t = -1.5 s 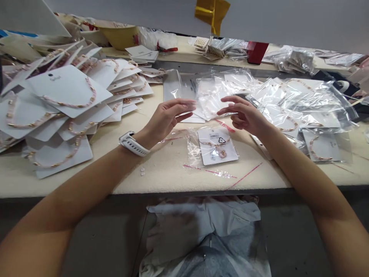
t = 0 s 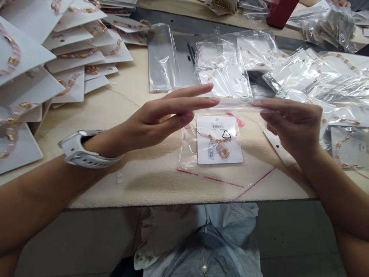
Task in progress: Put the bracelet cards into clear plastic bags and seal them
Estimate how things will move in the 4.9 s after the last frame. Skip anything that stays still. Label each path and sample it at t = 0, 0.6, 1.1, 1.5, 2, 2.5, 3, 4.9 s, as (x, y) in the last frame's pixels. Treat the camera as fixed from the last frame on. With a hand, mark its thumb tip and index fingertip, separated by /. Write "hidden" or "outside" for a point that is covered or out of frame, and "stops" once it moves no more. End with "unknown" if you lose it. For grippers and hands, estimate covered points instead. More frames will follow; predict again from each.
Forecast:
bracelet card in clear bag: (219, 141) (219, 141) (220, 140) (220, 137) (219, 137) (221, 137) (220, 137) (159, 113)
left hand: (194, 117)/(222, 105) (190, 137)/(200, 128) (186, 156)/(196, 146) (185, 146)/(205, 158) (180, 149)/(205, 157) (180, 111)/(193, 105) (197, 101)/(186, 116) (173, 80)/(169, 71)
right hand: (257, 114)/(258, 103) (250, 139)/(243, 137) (249, 154)/(236, 154) (246, 155)/(235, 155) (247, 151)/(233, 157) (259, 138)/(243, 141) (232, 107)/(231, 113) outside

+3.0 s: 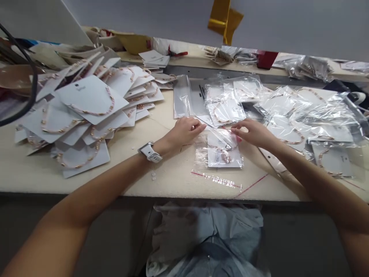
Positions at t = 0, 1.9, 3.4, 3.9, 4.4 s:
bracelet card in clear bag: (224, 149) (181, 132) stops
left hand: (206, 124)/(198, 134) (189, 109)/(186, 103) (183, 95)/(185, 92) (194, 98)/(192, 99) (178, 88)/(183, 86)
right hand: (231, 127)/(232, 131) outside (202, 85)/(197, 93) unknown

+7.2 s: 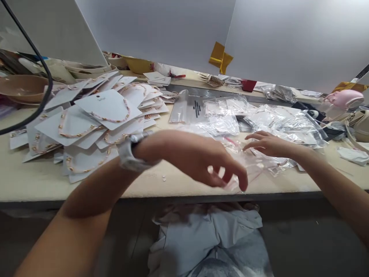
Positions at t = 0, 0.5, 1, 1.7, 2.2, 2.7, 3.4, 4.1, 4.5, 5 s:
bracelet card in clear bag: (186, 139) (186, 139) (183, 142) (291, 142) (267, 184) (312, 192) (262, 176) (243, 145) (236, 139) (245, 145)
large clear printed plastic bag: (242, 163) (223, 159) (218, 158) (215, 159) stops
bracelet card in clear bag: (272, 157) (272, 157) (272, 157) (272, 157) (272, 157) (272, 157) (272, 157) (272, 157) (272, 159) (291, 149)
left hand: (220, 183)/(239, 193) (230, 214)/(245, 187) (231, 194)/(241, 183) (232, 184)/(228, 164) (225, 171)/(218, 174) (237, 176)/(243, 154) (254, 159)/(251, 157) (234, 140)/(238, 143) (231, 134)/(235, 134) (238, 141)/(242, 142)
right hand: (256, 145)/(243, 149) (208, 127)/(201, 124) (182, 131)/(186, 131) (298, 150)/(302, 150) (264, 195)/(271, 173) (276, 207)/(272, 192) (280, 156)/(271, 164) (287, 130)/(284, 131) (283, 169)/(276, 167) (292, 134)/(281, 141)

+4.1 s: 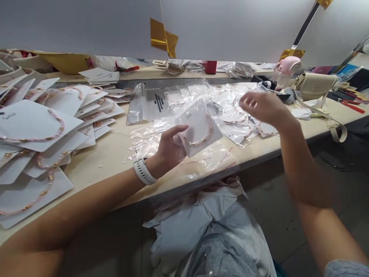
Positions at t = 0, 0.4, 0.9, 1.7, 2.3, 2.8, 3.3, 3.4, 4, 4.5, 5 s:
bracelet card in clear bag: (199, 129) (194, 125) (201, 129) (188, 134) (194, 141) (194, 143) (192, 137) (193, 139) (182, 131) (177, 133) (190, 124)
bracelet card in clear bag: (238, 133) (236, 135) (233, 122) (218, 113) (226, 100) (247, 83) (215, 121) (216, 122) (206, 122) (205, 126) (215, 118)
left hand: (191, 126)/(197, 129) (189, 121)/(195, 120) (195, 127)/(202, 126) (190, 126)/(200, 128) (186, 128)/(198, 128) (194, 137)/(201, 133) (193, 131)/(197, 127) (196, 132)/(197, 123) (193, 124)/(192, 120) (190, 133)/(182, 138) (204, 118)/(197, 121)
right hand: (241, 104)/(240, 107) (248, 141)/(243, 141) (237, 108)/(232, 117) (221, 94)/(240, 105) (219, 37)/(264, 69) (274, 6)/(270, 46) (236, 84)/(232, 102) (237, 89)/(233, 105) (218, 126)/(217, 130) (214, 132)/(213, 130) (217, 140)/(214, 128)

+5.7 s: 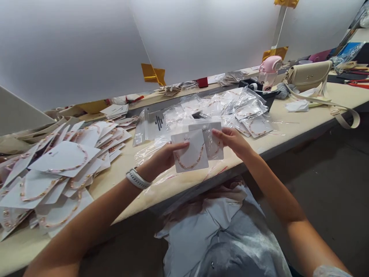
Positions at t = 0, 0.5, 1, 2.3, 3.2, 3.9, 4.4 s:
bracelet card in clear bag: (190, 151) (176, 149) (177, 150) (182, 154) stops
bracelet card in clear bag: (212, 141) (188, 129) (190, 131) (194, 137) stops
bracelet card in clear bag: (229, 122) (220, 126) (220, 122) (210, 132) (207, 134) stops
bracelet card in clear bag: (259, 126) (259, 126) (259, 126) (259, 126) (260, 126) (262, 127) (231, 138)
left hand: (192, 142)/(196, 141) (171, 142)/(175, 139) (173, 144)/(175, 141) (180, 146)/(186, 143) stops
right hand: (213, 127)/(211, 136) (225, 128)/(228, 129) (214, 120)/(213, 119) (211, 119)/(215, 126) (262, 120)/(266, 123) (271, 118)/(276, 112) (232, 120)/(236, 110)

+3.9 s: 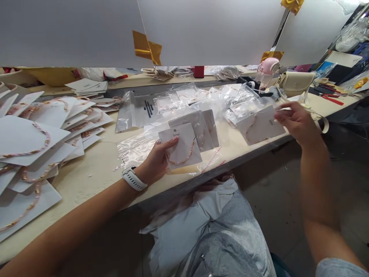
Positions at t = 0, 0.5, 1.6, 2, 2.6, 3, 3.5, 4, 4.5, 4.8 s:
bracelet card in clear bag: (180, 145) (178, 146) (179, 146) (200, 194) (221, 240) (214, 241) (230, 230) (193, 251) (200, 198) (197, 193)
large clear printed plastic bag: (159, 150) (159, 150) (159, 150) (159, 150) (159, 150) (159, 150) (177, 158) (177, 156) (178, 154) (179, 157)
bracelet card in clear bag: (195, 129) (195, 129) (195, 132) (228, 180) (221, 242) (215, 247) (241, 249) outside (203, 229) (203, 225)
bracelet card in clear bag: (210, 128) (209, 126) (209, 131) (242, 182) (222, 243) (216, 252) (248, 264) outside (204, 243) (205, 238)
bracelet card in clear bag: (259, 125) (229, 133) (222, 133) (255, 180) (224, 243) (217, 257) outside outside (206, 259) (208, 256)
left hand: (182, 138)/(184, 134) (179, 137)/(183, 135) (180, 137)/(184, 136) (204, 180)/(205, 175) (214, 250)/(223, 232) (196, 202)/(193, 177) (186, 183)/(188, 176) (176, 177)/(181, 167) (170, 168)/(185, 152) (180, 180)/(197, 156)
right hand: (271, 116)/(275, 111) (233, 115)/(236, 105) (225, 136)/(230, 136) (247, 176)/(237, 169) (231, 245)/(215, 229) (239, 237)/(217, 232) (257, 244)/(242, 239) outside (211, 216)/(209, 221) (210, 211)/(208, 214)

